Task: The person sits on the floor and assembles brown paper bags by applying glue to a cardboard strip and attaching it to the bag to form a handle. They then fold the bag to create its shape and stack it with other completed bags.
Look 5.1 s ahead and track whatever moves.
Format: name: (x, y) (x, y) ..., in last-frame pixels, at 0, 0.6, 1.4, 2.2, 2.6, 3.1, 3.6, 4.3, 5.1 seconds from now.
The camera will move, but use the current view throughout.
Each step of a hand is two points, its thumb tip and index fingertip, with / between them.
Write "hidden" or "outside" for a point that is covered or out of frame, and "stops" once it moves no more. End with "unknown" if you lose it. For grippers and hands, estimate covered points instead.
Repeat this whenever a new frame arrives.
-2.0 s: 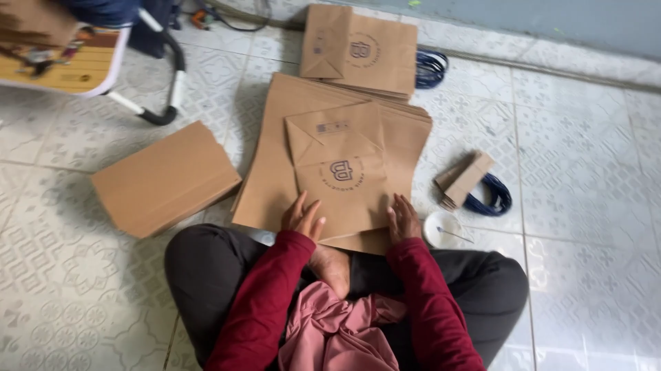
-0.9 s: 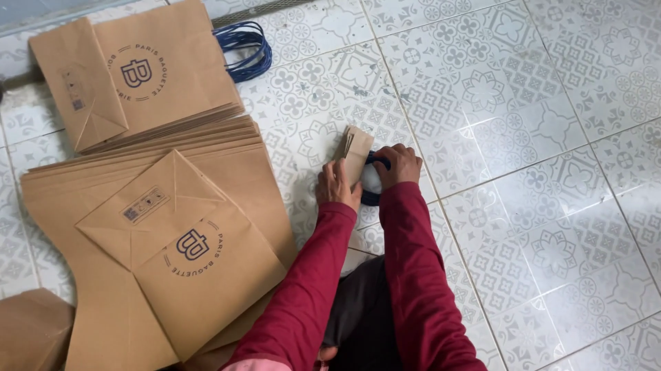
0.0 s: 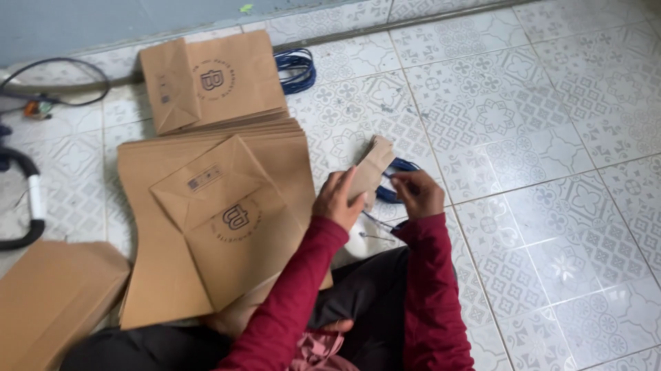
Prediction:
cardboard strip with blue cord handle: (370, 173) (275, 263) (268, 249) (281, 252) (279, 251) (291, 250) (282, 251) stops
thin glue applicator stick: (377, 237) (377, 237) (365, 221) (378, 215) (375, 210) (367, 224) (311, 246) (283, 264) (320, 235)
left hand: (363, 196)/(354, 169) (271, 277)/(264, 252) (270, 269)/(272, 259) (280, 269)/(281, 264) (279, 268)/(275, 253) (292, 268)/(286, 258) (281, 267)/(278, 253) stops
right hand: (390, 181)/(393, 174) (302, 257)/(302, 253) (373, 216)/(368, 210) (388, 219)/(390, 216) (387, 217)/(389, 215) (377, 227)/(379, 224) (329, 249)/(322, 247) (301, 261)/(297, 262) (333, 239)/(333, 237)

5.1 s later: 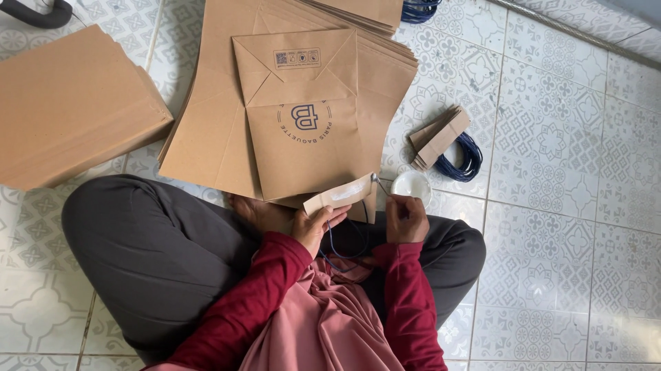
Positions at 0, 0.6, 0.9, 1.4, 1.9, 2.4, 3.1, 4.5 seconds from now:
thin glue applicator stick: (385, 192) (376, 196) (364, 201) (350, 203) (345, 207) (344, 211) (366, 208) (364, 209)
right hand: (392, 200)/(393, 198) (381, 204)/(383, 202) (375, 208)/(374, 206) (356, 211)/(357, 208) (351, 217)/(351, 212) (349, 221)/(351, 218) (371, 215)/(373, 213) (370, 217)/(370, 215)

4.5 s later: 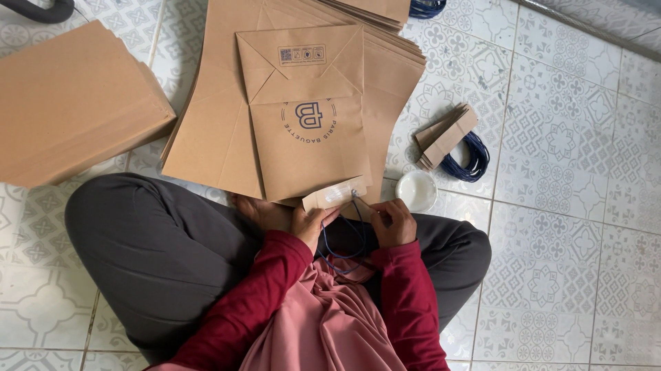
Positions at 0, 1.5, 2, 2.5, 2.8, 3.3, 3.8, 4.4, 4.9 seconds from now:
thin glue applicator stick: (367, 204) (363, 203) (361, 204) (342, 208) (346, 204) stops
right hand: (372, 212)/(373, 210) (370, 211)/(370, 209) (367, 211)/(368, 209) (348, 216)/(348, 214) (354, 213)/(350, 211) (347, 213)/(346, 212) (355, 209)/(353, 208) stops

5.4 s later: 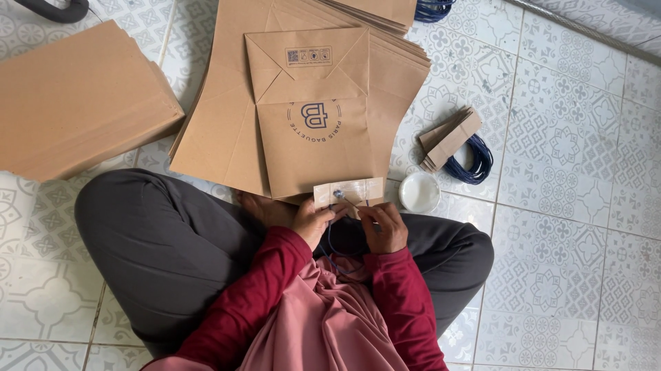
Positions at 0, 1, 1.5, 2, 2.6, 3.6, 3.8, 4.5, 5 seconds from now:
thin glue applicator stick: (351, 204) (346, 208) (347, 209) (358, 205) (369, 201) (345, 202) (368, 196) (381, 193) (356, 204)
right hand: (362, 210)/(359, 209) (358, 211)/(355, 211) (361, 210)/(355, 212) (370, 208)/(369, 210) (379, 207)/(379, 205) (356, 210)/(351, 207) (374, 202)/(373, 201) (388, 204)/(387, 201) (365, 211)/(362, 209)

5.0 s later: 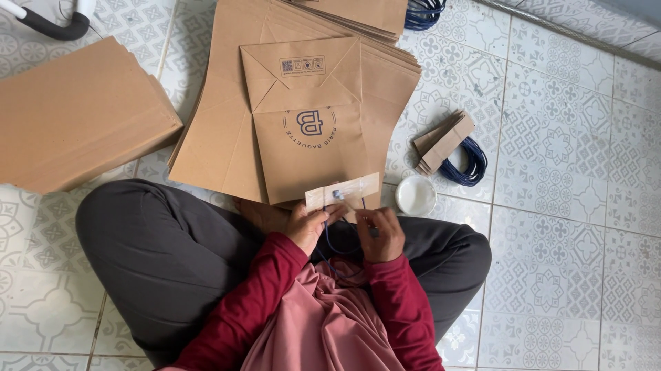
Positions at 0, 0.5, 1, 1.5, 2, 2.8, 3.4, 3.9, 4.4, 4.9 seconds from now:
cardboard strip with blue cord handle: (342, 192) (335, 188) (335, 187) (337, 188) (336, 189) (340, 190) (386, 185) (432, 179) (443, 192) (329, 226)
cardboard strip with blue cord handle: (343, 211) (342, 208) (342, 207) (343, 208) (344, 207) (343, 209) hidden hidden (324, 261) (324, 261)
thin glue applicator stick: (351, 207) (338, 215) (338, 215) (343, 211) (364, 202) (424, 205) (430, 213) stops
left hand: (334, 213)/(333, 191) (331, 212)/(328, 192) (331, 210)/(329, 191) (333, 211)/(329, 193) (332, 212)/(330, 189) (331, 214)/(331, 191) (345, 218)/(354, 195) (332, 235)/(343, 207) (324, 210)/(324, 183) (328, 180)/(332, 164)
right hand: (360, 214)/(357, 212) (346, 218)/(341, 218) (347, 218)/(342, 218) (353, 216)/(347, 216) (370, 209)/(370, 206) (427, 205)/(432, 200) (400, 208)/(395, 209) (441, 213)/(442, 212) (443, 215)/(438, 210) (362, 239)/(363, 236)

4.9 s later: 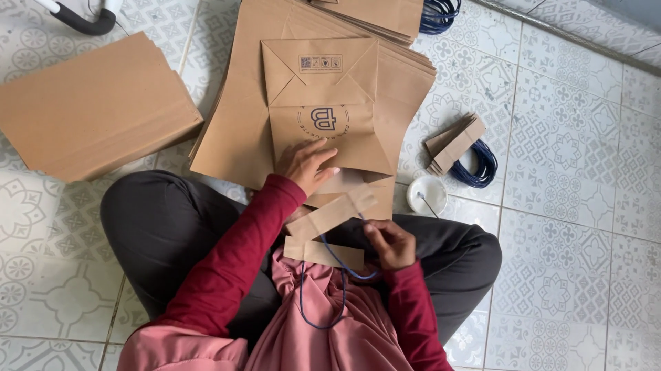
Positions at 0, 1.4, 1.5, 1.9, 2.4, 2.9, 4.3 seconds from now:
cardboard strip with blue cord handle: (333, 213) (341, 185) (343, 185) (344, 184) (343, 188) (339, 191) (339, 193)
left hand: (332, 167)/(337, 152) (337, 180)/(340, 160) (336, 181)/(340, 160) (336, 178)/(341, 159) (333, 188)/(340, 166) (319, 193)/(338, 169) (319, 196)/(337, 173)
right hand: (365, 227)/(367, 224) (360, 198)/(361, 194) (359, 199)/(360, 196) (356, 198)/(356, 195) (356, 201)/(357, 198) stops

